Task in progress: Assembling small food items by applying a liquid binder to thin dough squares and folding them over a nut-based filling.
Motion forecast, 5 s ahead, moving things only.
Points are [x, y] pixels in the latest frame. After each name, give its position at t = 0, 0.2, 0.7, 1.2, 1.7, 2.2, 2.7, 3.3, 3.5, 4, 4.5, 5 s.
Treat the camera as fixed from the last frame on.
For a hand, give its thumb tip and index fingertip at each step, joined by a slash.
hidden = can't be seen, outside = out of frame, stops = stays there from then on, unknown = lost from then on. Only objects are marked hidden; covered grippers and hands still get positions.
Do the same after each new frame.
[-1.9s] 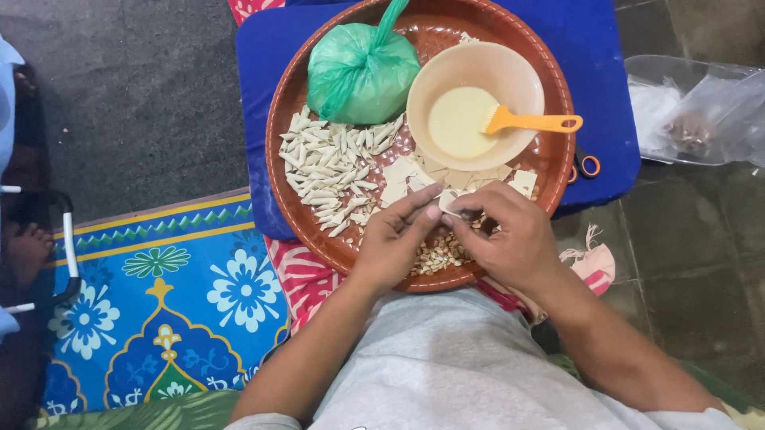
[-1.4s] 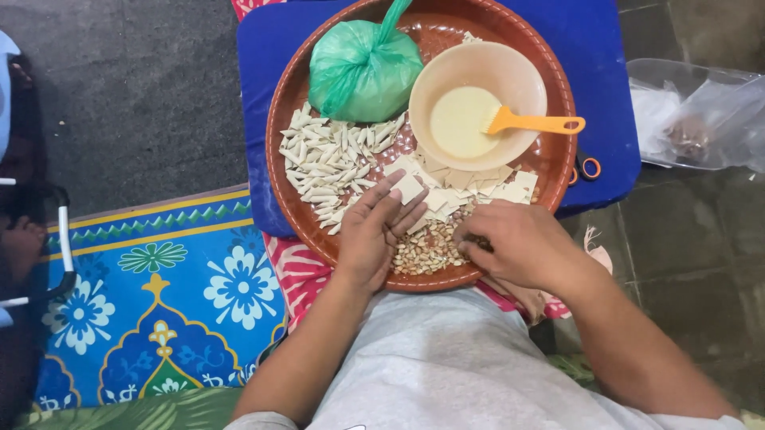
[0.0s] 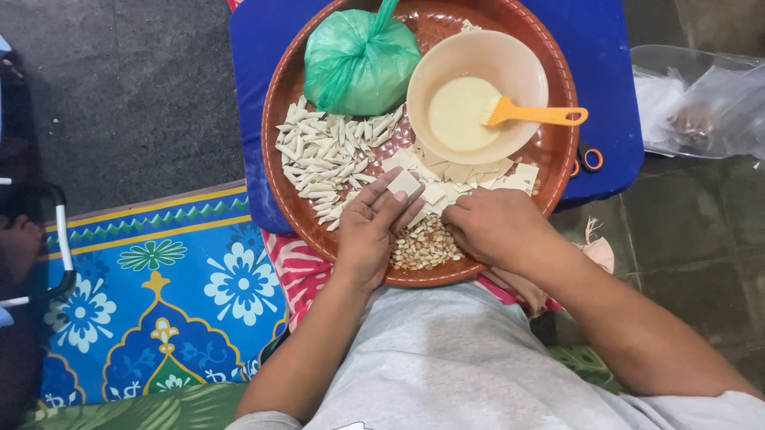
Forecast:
thin dough square: [404, 185] [408, 187] [416, 192] [422, 195] [431, 200] [440, 203] [435, 199] [430, 202] [429, 203] [439, 201] [399, 180] [410, 174]
left hand: [402, 197]/[397, 173] [402, 199]/[399, 174] [410, 206]/[408, 179] [416, 208]/[415, 182] [424, 211]/[424, 190] [432, 217]/[432, 199] [432, 213]/[430, 194] [429, 211]/[428, 200] [429, 210]/[427, 201] [427, 208]/[424, 199] [403, 188]/[403, 179] [404, 182]/[407, 178]
right hand: [457, 226]/[464, 223] [456, 233]/[466, 222] [471, 232]/[474, 213] [474, 213]/[460, 205] [471, 205]/[464, 197] [452, 212]/[452, 205] [443, 211]/[444, 206] [442, 215]/[442, 206] [441, 215]/[441, 205] [455, 211]/[457, 186] [561, 120]/[633, 73] [553, 109]/[571, 83]

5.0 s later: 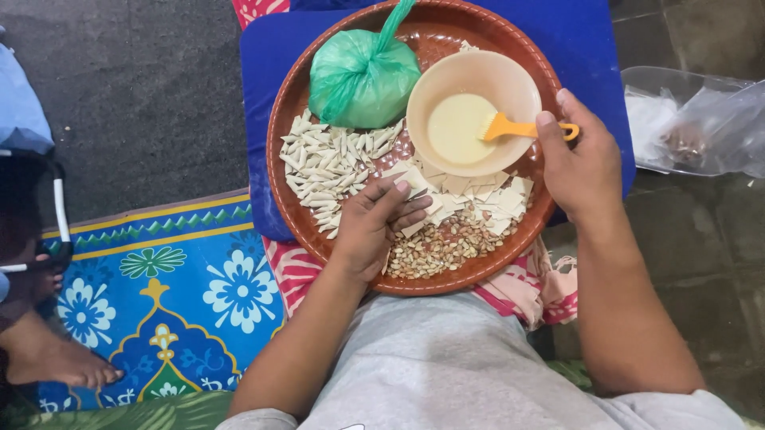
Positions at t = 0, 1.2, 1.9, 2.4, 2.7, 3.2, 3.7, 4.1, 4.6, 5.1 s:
thin dough square: [409, 183] [415, 125] [399, 150] [418, 154] [425, 137] [439, 129] [431, 130] [439, 126] [442, 124] [446, 123]
orange pastry brush: [525, 129] [526, 110] [502, 141] [522, 142] [524, 148] [525, 136] [523, 141] [522, 141] [527, 139] [532, 137]
left hand: [403, 191]/[406, 187] [418, 126]/[416, 115] [392, 150]/[397, 146] [417, 152]/[417, 153] [427, 134]/[423, 120] [419, 119]/[434, 116] [443, 133]/[436, 121] [440, 130]/[444, 116] [439, 127]/[445, 114] [444, 127]/[432, 123]
right hand: [545, 123]/[562, 100] [540, 132]/[527, 109] [520, 158]/[507, 138] [543, 153]/[529, 134] [548, 160]/[536, 141] [555, 153]/[541, 133] [552, 155]/[540, 136] [551, 154]/[538, 135] [553, 152]/[540, 135] [557, 150]/[544, 133]

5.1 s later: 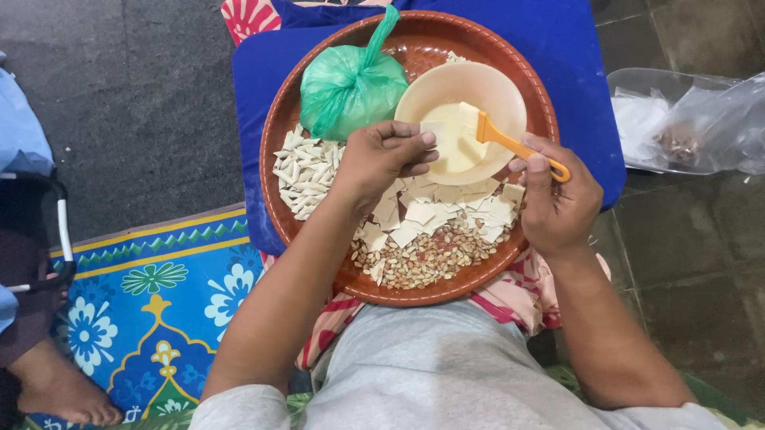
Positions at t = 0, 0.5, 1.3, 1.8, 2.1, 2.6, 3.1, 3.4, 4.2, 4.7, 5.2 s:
thin dough square: [433, 134] [436, 135] [433, 135] [437, 137] [439, 138] [441, 134] [440, 134] [439, 133] [450, 140] [450, 139] [435, 139]
orange pastry brush: [510, 143] [507, 150] [484, 149] [493, 153] [483, 159] [514, 149] [505, 136] [520, 133] [512, 136] [506, 143] [505, 139]
right hand: [537, 155]/[524, 139] [530, 164]/[517, 150] [510, 168]/[497, 155] [518, 166]/[501, 157] [506, 168]/[492, 160] [545, 147]/[522, 145] [544, 127]/[520, 127] [556, 123]/[533, 122] [551, 138]/[527, 133] [544, 147]/[523, 141] [538, 135]/[525, 131]

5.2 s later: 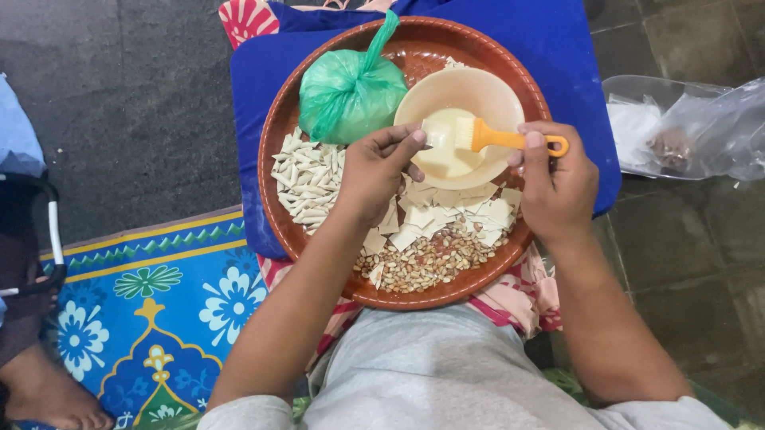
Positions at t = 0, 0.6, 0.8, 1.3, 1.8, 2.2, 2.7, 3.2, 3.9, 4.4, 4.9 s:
thin dough square: [435, 139] [437, 168] [443, 171] [445, 177] [438, 179] [437, 181] [437, 193] [429, 199] [432, 209] [429, 205] [432, 201]
orange pastry brush: [506, 139] [483, 147] [468, 159] stops
left hand: [421, 135]/[418, 133] [422, 172]/[423, 167] [427, 175]/[428, 170] [429, 182]/[432, 174] [427, 185]/[432, 178] [421, 183]/[423, 175] [431, 198]/[429, 192] [423, 205]/[426, 199] [427, 210]/[428, 201] [427, 207]/[426, 201] [429, 210]/[432, 199]
right hand: [538, 135]/[524, 131] [503, 182]/[490, 152] [488, 185]/[481, 163] [475, 198]/[461, 183] [453, 205]/[441, 171] [458, 198]/[453, 180] [440, 207]/[442, 203] [430, 202]/[437, 203] [436, 203]/[442, 200] [438, 199]/[437, 198] [439, 194]/[439, 195]

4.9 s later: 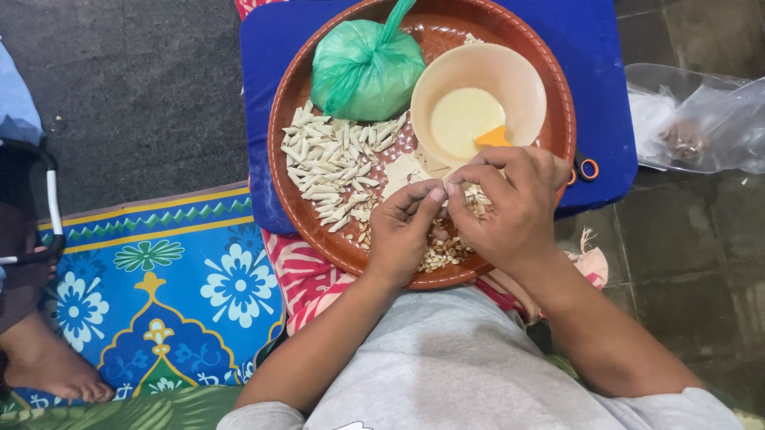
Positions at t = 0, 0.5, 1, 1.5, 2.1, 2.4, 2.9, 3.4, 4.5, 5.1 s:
thin dough square: [446, 186] [440, 191] [441, 189] [445, 188] [465, 175] [472, 178] [471, 184] [468, 195] [464, 203] [458, 206]
left hand: [440, 196]/[443, 185] [433, 195]/[440, 182] [436, 195]/[438, 183] [436, 195]/[432, 183] [449, 194]/[445, 177] [455, 197]/[453, 178] [454, 205]/[447, 186] [457, 216]/[443, 195] [453, 223]/[441, 200] [445, 223]/[435, 201]
right hand: [456, 179]/[457, 180] [449, 185]/[452, 187] [448, 179]/[452, 184] [451, 180]/[460, 162] [465, 184]/[473, 140] [467, 192]/[474, 146] [465, 197]/[465, 153] [464, 209]/[457, 167] [468, 214]/[450, 175] [457, 220]/[466, 165]

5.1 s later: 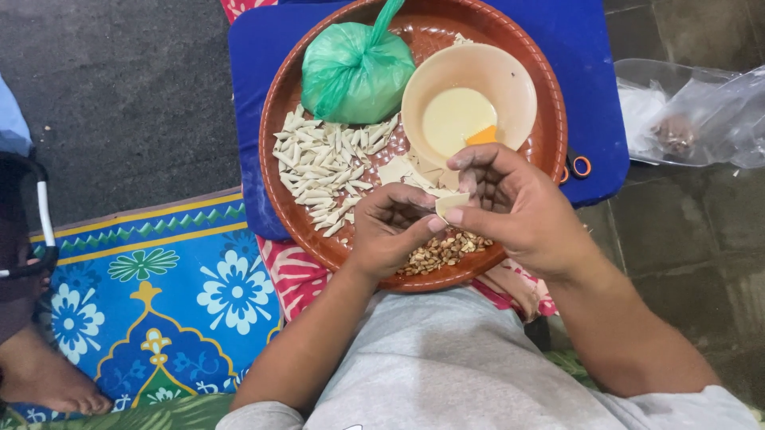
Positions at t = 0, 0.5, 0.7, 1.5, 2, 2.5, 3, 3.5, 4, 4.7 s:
thin dough square: [451, 208] [437, 198] stops
right hand: [450, 222]/[457, 168] [448, 211]/[450, 202] [446, 211]/[445, 201] [446, 207]/[450, 203] [444, 210]/[444, 198] [454, 210]/[452, 201] [455, 213]/[462, 194] [451, 211]/[451, 198] [453, 208]/[450, 199] [453, 206]/[455, 193]

